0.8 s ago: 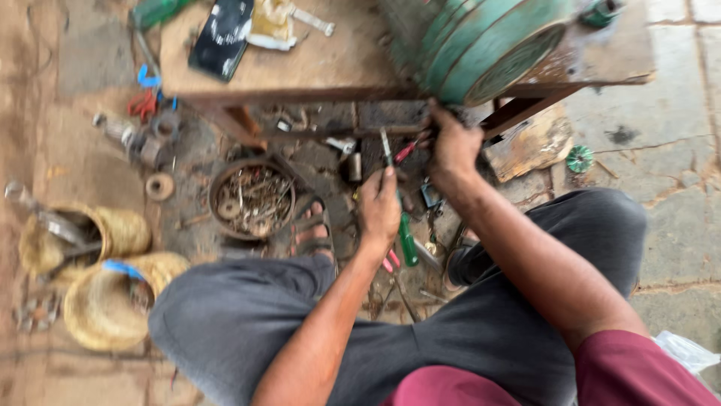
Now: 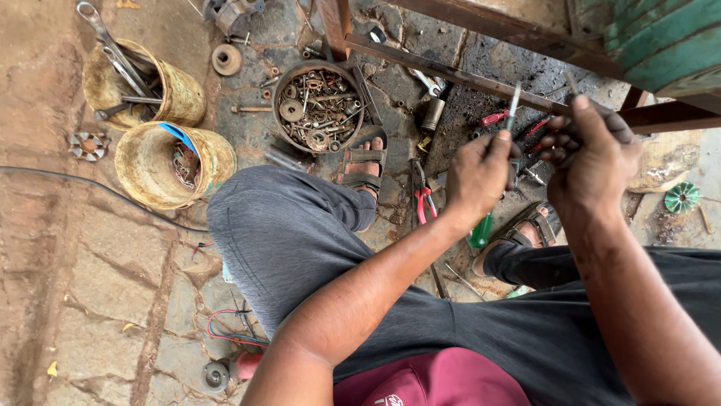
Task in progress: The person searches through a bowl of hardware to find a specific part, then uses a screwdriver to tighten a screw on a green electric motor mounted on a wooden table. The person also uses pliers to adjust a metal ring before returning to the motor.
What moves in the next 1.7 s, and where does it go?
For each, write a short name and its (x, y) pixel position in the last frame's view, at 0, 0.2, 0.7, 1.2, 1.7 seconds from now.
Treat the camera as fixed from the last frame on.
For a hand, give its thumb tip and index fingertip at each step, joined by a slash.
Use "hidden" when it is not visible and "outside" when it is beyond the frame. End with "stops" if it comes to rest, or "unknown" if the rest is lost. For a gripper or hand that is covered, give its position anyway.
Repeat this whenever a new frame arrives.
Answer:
green-handled screwdriver: (498, 166) (491, 157) (481, 170) (482, 172) (475, 165)
thin rusty metal pin: (573, 88) (590, 100) (536, 142) (509, 157) hidden
left hand: (502, 139)/(514, 160) (481, 119)/(498, 145) (481, 136)/(500, 145) (482, 137)/(502, 151) (467, 127)/(486, 140)
right hand: (584, 100)/(577, 105) (594, 115)/(592, 111) (539, 163)/(553, 146) (499, 189)/(511, 174) (505, 180)/(510, 164)

